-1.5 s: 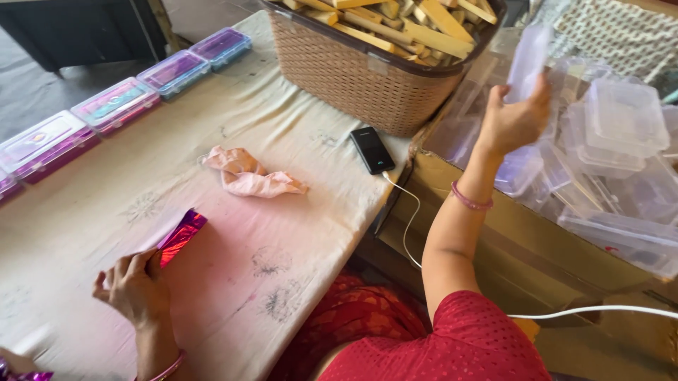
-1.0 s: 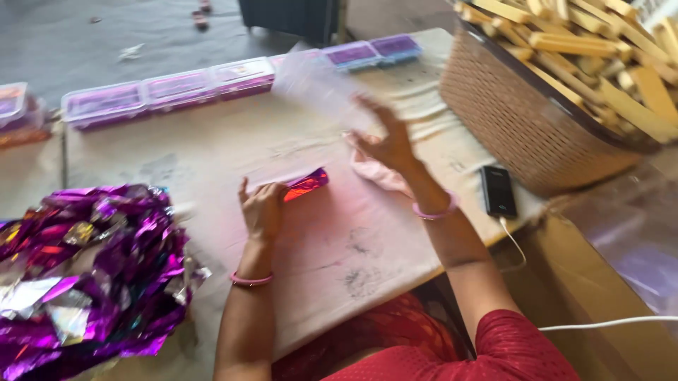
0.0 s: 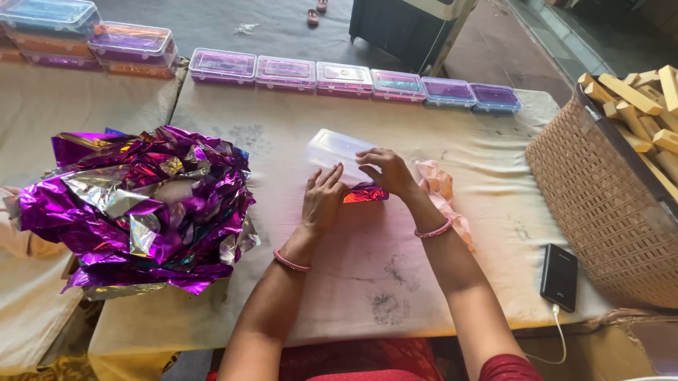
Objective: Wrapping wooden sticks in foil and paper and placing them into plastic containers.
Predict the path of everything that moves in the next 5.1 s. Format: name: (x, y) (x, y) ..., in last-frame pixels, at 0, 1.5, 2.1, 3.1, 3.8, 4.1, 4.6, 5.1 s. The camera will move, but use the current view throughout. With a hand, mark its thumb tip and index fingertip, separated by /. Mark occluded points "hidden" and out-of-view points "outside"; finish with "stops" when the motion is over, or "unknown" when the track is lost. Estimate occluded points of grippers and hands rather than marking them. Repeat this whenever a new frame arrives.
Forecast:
stick wrapped in purple foil: (360, 193) (356, 197) (358, 192) (336, 149) (330, 167) (330, 166) (332, 163) (325, 162)
left hand: (348, 190)/(346, 189) (347, 192)/(348, 192) (351, 190)/(357, 184) (316, 183)/(305, 149) (306, 179)/(312, 153) (314, 175)/(316, 161) (316, 169)/(313, 160) (314, 170)/(309, 158)
right hand: (362, 168)/(359, 161) (361, 202)/(358, 188) (360, 196)/(359, 186) (352, 157)/(351, 147) (345, 165)/(341, 157) (343, 162)/(339, 157) (343, 157)/(336, 153) (342, 167)/(338, 151)

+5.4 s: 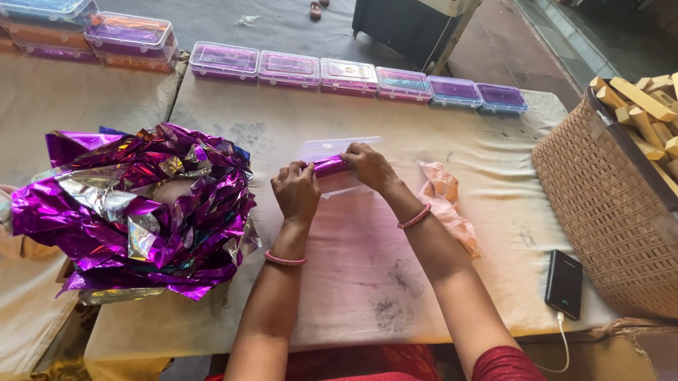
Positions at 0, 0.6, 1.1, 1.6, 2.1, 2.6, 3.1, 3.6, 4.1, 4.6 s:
clear plastic box with hinged lid: (340, 168) (340, 168) (349, 152) (391, 117) stops
stick wrapped in purple foil: (328, 166) (325, 160) (349, 148) (391, 114) stops
left hand: (315, 171)/(312, 164) (313, 177)/(303, 159) (301, 176)/(296, 167) (310, 179)/(303, 173) (311, 186)/(305, 181) (309, 190)/(302, 185) (306, 190)/(298, 186) (308, 189)/(300, 186) (306, 190)/(297, 185) (305, 189)/(295, 183)
right hand: (349, 162)/(339, 155) (346, 160)/(342, 154) (344, 177)/(337, 168) (399, 143)/(392, 131) outside outside outside outside (661, 193)/(677, 197) (670, 204)/outside

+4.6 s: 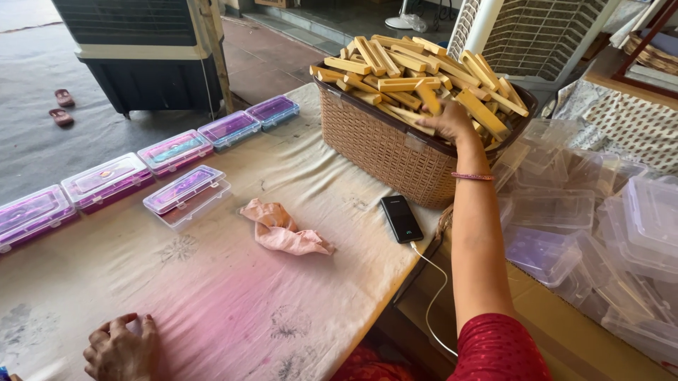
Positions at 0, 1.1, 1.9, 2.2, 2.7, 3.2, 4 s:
pale pink cloth: (284, 231) (269, 210) (229, 254) (199, 281) (205, 278) (207, 276) (199, 279)
slotted wooden stick: (430, 101) (195, 280) (170, 289) (190, 276) (185, 273) stops
slotted wooden stick: (411, 121) (214, 264) stops
left hand: (147, 316)/(131, 318) (200, 294)/(187, 281) (174, 302)/(120, 281) (157, 300)/(131, 279) (160, 301)/(131, 279) (168, 303)/(121, 278) (172, 304)/(123, 281)
right hand: (416, 127)/(424, 117) (263, 229)/(257, 206) (186, 262)/(189, 259) (161, 308)/(152, 303) (161, 303)/(157, 293) (161, 303)/(156, 295) (161, 308)/(155, 302)

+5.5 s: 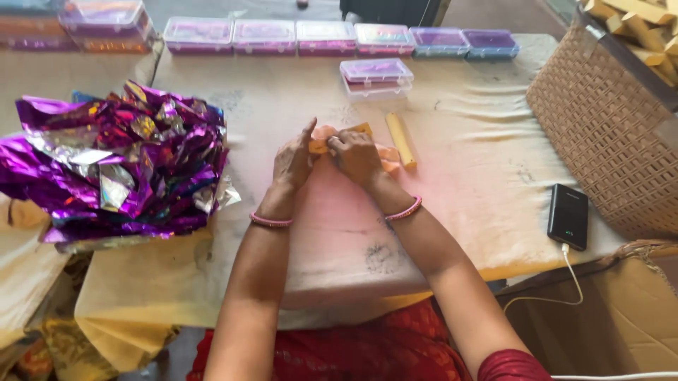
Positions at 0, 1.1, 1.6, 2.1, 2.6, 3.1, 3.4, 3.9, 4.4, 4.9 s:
pale pink cloth: (360, 148) (372, 125) (346, 132) (358, 129) (350, 132) (349, 130) (363, 152) (344, 135) stops
left hand: (318, 157)/(313, 116) (317, 156)/(320, 136) (317, 150)/(319, 133) (323, 155)/(318, 116) (325, 157)/(322, 124) (325, 154)/(325, 127) (322, 156)/(320, 118) stops
right hand: (332, 149)/(330, 143) (369, 134)/(378, 123) (356, 140)/(351, 125) (353, 138)/(357, 132) (346, 142)/(347, 134) (346, 141)/(348, 132) (328, 158)/(323, 147) (339, 149)/(339, 141) (347, 144)/(346, 135) (344, 148)/(342, 134)

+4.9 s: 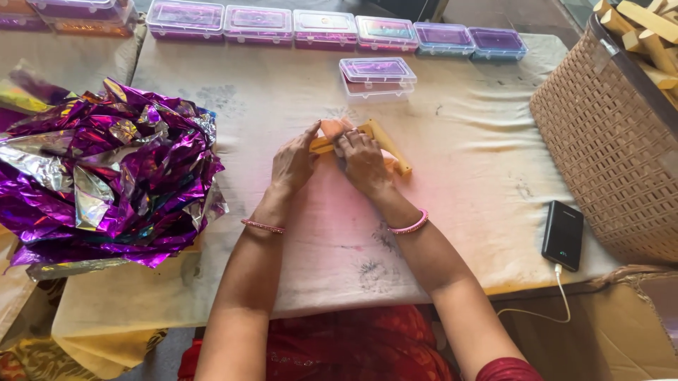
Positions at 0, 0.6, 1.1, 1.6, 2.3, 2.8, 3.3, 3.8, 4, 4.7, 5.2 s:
pale pink cloth: (344, 133) (347, 134) (341, 136) (354, 154) (355, 131) (353, 130) (316, 116) (324, 115) (347, 110) (377, 106) (332, 137)
slotted wooden stick: (334, 142) (329, 147) (334, 144) (335, 130) (315, 107) (337, 127) (328, 113) (327, 121) (325, 137) (341, 126) (342, 144)
left hand: (317, 158)/(317, 120) (319, 161)/(314, 118) (319, 160)/(314, 118) (335, 156)/(335, 134) (313, 124)/(304, 111) (332, 151)/(334, 127) (296, 118)/(321, 115) (293, 119)/(325, 119) (298, 122)/(327, 123) (331, 139)/(333, 123) (340, 158)/(335, 149)
right hand: (342, 152)/(340, 136) (343, 144)/(344, 134) (337, 152)/(335, 140) (371, 141)/(367, 140) (367, 133)/(366, 120) (337, 152)/(337, 138) (315, 159)/(310, 143) (318, 162)/(317, 148) (324, 150)/(327, 139) (355, 136)/(352, 125) (340, 146)/(338, 137)

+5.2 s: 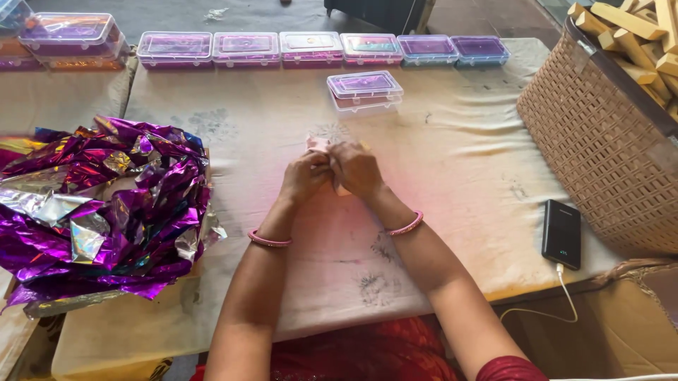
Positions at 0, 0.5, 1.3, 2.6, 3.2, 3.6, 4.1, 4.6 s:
pale pink cloth: (323, 151) (342, 130) (343, 120) (381, 120) (371, 129) (339, 163) (353, 183) (356, 166)
slotted wooden stick: (334, 157) (339, 161) (320, 143) (348, 154) (347, 169) (335, 160) (321, 149) (338, 181)
left hand: (333, 171)/(328, 162) (338, 176)/(333, 154) (316, 161)/(307, 139) (335, 154)/(345, 143) (345, 164)/(347, 153) (335, 177)/(334, 161) (318, 149)/(300, 130) (341, 153)/(348, 137)
right hand: (331, 159)/(329, 150) (360, 142)/(353, 125) (341, 150)/(351, 135) (370, 127)/(373, 113) (364, 140)/(361, 125) (336, 158)/(331, 145) (344, 152)/(342, 148) (349, 140)/(357, 111)

